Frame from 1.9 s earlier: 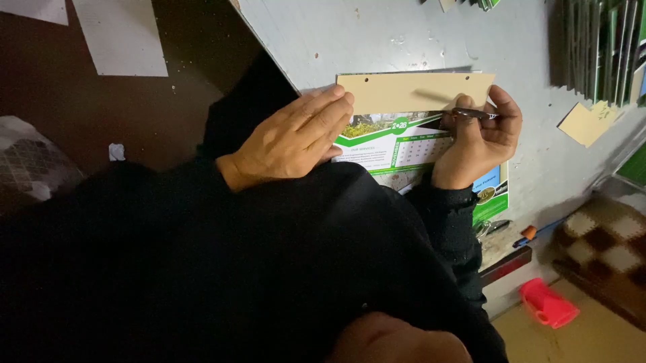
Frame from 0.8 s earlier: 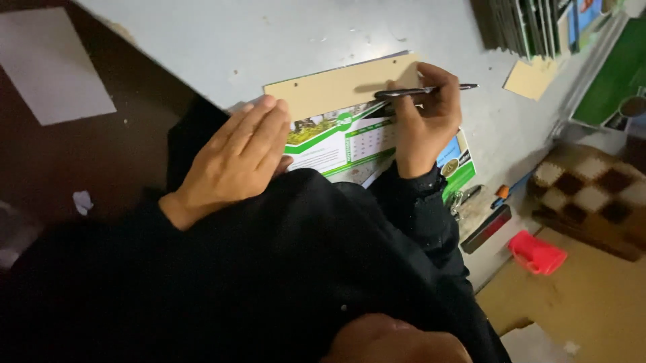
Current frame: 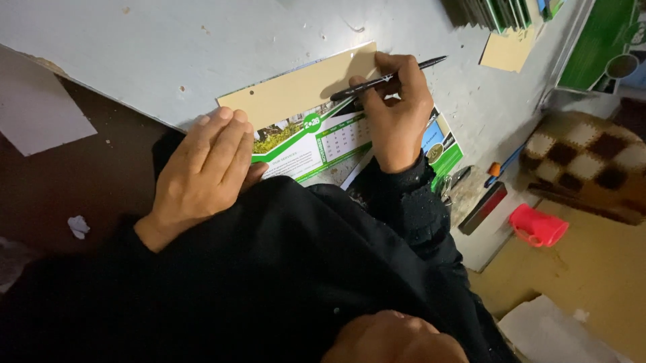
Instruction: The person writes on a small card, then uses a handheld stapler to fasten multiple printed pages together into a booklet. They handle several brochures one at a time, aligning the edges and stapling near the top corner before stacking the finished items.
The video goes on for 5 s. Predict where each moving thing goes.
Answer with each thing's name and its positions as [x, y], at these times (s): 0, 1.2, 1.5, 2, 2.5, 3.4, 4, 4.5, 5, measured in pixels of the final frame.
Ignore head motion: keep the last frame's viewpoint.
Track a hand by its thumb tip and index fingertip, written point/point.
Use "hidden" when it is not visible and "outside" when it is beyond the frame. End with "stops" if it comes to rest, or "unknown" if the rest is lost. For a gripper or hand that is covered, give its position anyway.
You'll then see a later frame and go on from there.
tan cardboard strip with two holes: [300, 89] [301, 85] [301, 84] [300, 84] [301, 87] [278, 106] [275, 110] [277, 108] [270, 110]
black pen: [389, 79] [389, 76] [389, 75] [388, 75] [386, 76] [301, 106] [294, 116] [282, 78] [331, 91]
calendar pages with bare trees photo: [309, 129] [313, 128] [312, 127] [311, 127] [312, 128] [272, 154] [269, 158] [274, 156] [285, 143]
left hand: [270, 167]/[248, 125] [270, 168]/[266, 118] [270, 165]/[267, 116] [269, 165]/[268, 113] [266, 146]/[269, 113] [250, 152]/[248, 120] [247, 149]/[243, 120] [248, 151]/[245, 116] [245, 157]/[242, 121]
right hand: [360, 80]/[376, 62] [360, 74]/[376, 62] [361, 73]/[375, 59] [359, 72]/[374, 61] [365, 79]/[373, 62] [247, 112]/[253, 105] [245, 113]/[246, 109] [236, 103]/[241, 99] [269, 93]/[266, 94]

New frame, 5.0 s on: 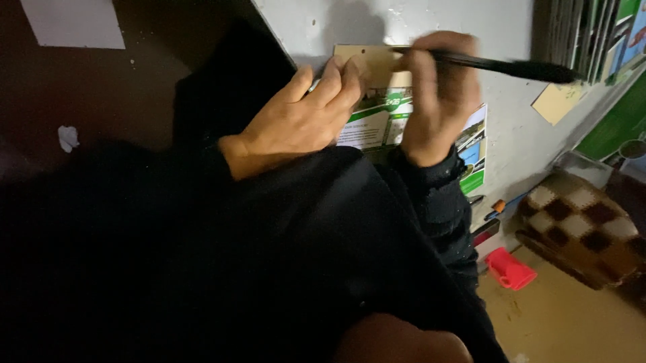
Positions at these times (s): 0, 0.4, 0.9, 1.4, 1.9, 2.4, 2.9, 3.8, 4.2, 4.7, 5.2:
tan cardboard strip with two holes: [398, 68] [428, 69] [435, 68] [431, 61] [432, 60] [426, 71] [450, 111] [385, 77] stops
black pen: [485, 65] [539, 83] [538, 75] [515, 74] [494, 52] [532, 109] [524, 134] hidden hidden hidden hidden
calendar pages with bare trees photo: [391, 105] [404, 110] [406, 107] [403, 103] [404, 103] [400, 108] [404, 126] [397, 119] [413, 166] [464, 198] [423, 152]
left hand: [350, 104]/[355, 71] [360, 106]/[376, 74] [358, 103]/[378, 75] [358, 100]/[377, 71] [359, 97]/[378, 70] [338, 117]/[375, 76] [347, 130]/[382, 97] [347, 158]/[337, 148] [331, 176]/[330, 166] [386, 178]/[400, 163] [390, 155]/[374, 141]
right hand: [418, 48]/[417, 48] [493, 64]/[492, 61] [497, 63]/[490, 59] [483, 59]/[481, 51] [488, 49]/[488, 35] [527, 81]/[515, 77] [498, 93]/[523, 102] [519, 103]/[515, 104] [533, 165]/[538, 148] [503, 230]/[521, 218] [446, 160]/[458, 163]

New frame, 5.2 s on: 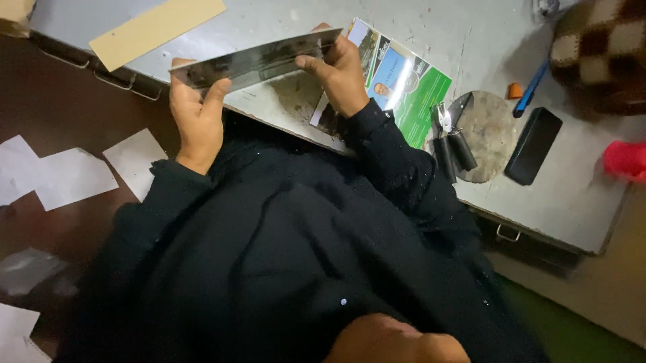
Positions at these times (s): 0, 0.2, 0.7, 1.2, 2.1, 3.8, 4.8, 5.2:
calendar pages with bare trees photo: [257, 61] [257, 55] [280, 68] [255, 25] [265, 58] [169, 98] [184, 101] [182, 99]
metal hand punch with black handles: [447, 139] [447, 139] [447, 139] [447, 139] [447, 139] [235, 124] stops
left hand: [225, 76]/[205, 74] [223, 75]/[207, 66] [237, 65]/[241, 53] [207, 38]/[193, 73] [220, 69]/[214, 63] [146, 84]/[133, 117] [168, 86]/[149, 118] [167, 85]/[151, 118]
right hand: [298, 58]/[308, 52] [296, 57]/[300, 42] [315, 47]/[317, 56] [329, 80]/[347, 42] [300, 54]/[311, 38] [247, 150]/[253, 139] [234, 146]/[236, 131] [233, 146]/[234, 132]

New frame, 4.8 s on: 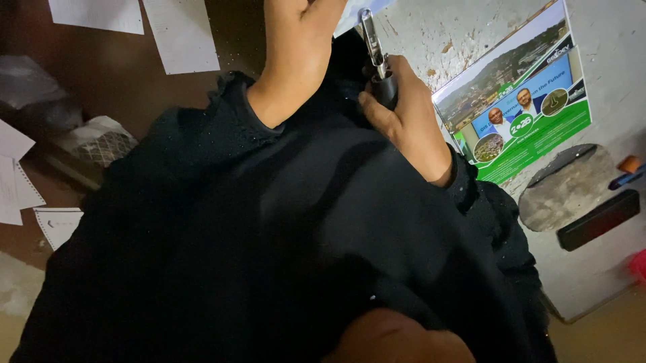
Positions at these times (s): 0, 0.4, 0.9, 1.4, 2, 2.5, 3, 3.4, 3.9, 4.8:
calendar pages with bare trees photo: [353, 12] [355, 9] [354, 11] outside outside outside outside outside outside outside
metal hand punch with black handles: [380, 71] [379, 71] [379, 71] [376, 66] [548, 54] [541, 45] [489, 33] [390, 61] [370, 52] [369, 50]
right hand: [365, 95]/[370, 74] [364, 95]/[368, 75] [364, 93]/[369, 76] [358, 87]/[374, 84] [462, 53]/[511, 28] [456, 52]/[485, 63] [425, 46]/[449, 33] [368, 85]/[373, 71] [347, 70]/[358, 63] [344, 70]/[357, 63]

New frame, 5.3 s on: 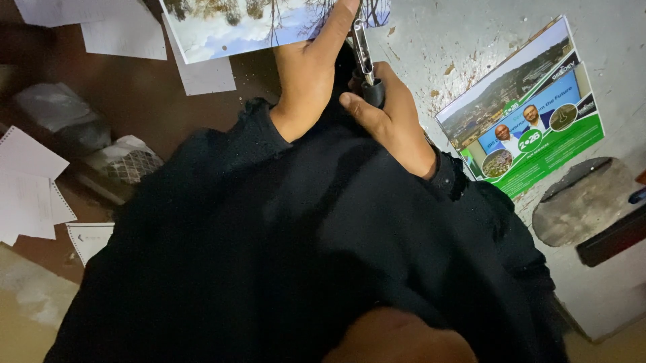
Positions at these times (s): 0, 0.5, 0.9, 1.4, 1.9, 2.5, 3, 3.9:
calendar pages with bare trees photo: [273, 14] [273, 17] [274, 14] outside [432, 43] [425, 28] stops
calendar pages with hillside town photo: [507, 82] [507, 82] [507, 82] [507, 82] [507, 82] [507, 82] [532, 110] [580, 144]
metal hand punch with black handles: [367, 77] [366, 78] [367, 74] [412, 142] [618, 216] [629, 234] stops
left hand: [350, 9]/[353, 1] [349, 11]/[351, 17] [350, 15]/[343, 35] [351, 15]/outside [396, 50]/[410, 18] [516, 91]/[524, 56] [535, 102]/[540, 83] [538, 108]/[570, 87]
right hand: [345, 95]/[356, 87] [345, 94]/[355, 86] [346, 94]/[357, 94] [407, 164]/[420, 129] [584, 215]/[624, 227] [512, 177]/[559, 156] [520, 183]/[563, 157] [592, 181]/[622, 185]

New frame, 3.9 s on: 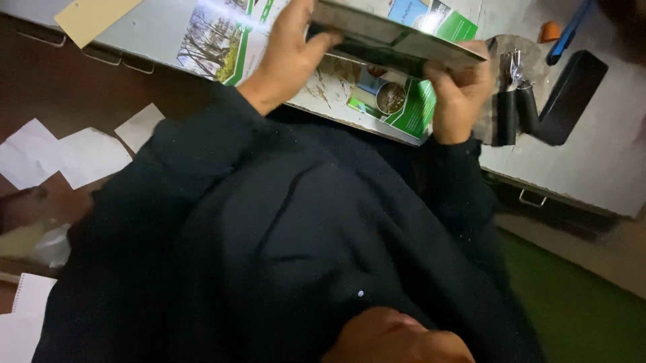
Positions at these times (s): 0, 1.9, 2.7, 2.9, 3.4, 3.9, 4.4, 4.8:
calendar pages with hillside town photo: [394, 40] [108, 38] [93, 55] [89, 55] [95, 54] [97, 56] [38, 84] outside
metal hand punch with black handles: [515, 93] [168, 109] [150, 112] [150, 112] [147, 112] [147, 111] [135, 113] [129, 129]
left hand: [339, 31]/[339, 0] [66, 65]/[50, 109] [51, 74]/[44, 117] [46, 78]/[37, 121] [50, 76]/[52, 112] [55, 72]/[46, 120] outside outside
right hand: [431, 64]/[450, 53] [192, 134]/[187, 119] [165, 136]/[170, 119] [164, 135]/[171, 120] [161, 136]/[167, 119] [163, 136]/[165, 118] [155, 132]/[160, 121] [151, 147]/[140, 115]

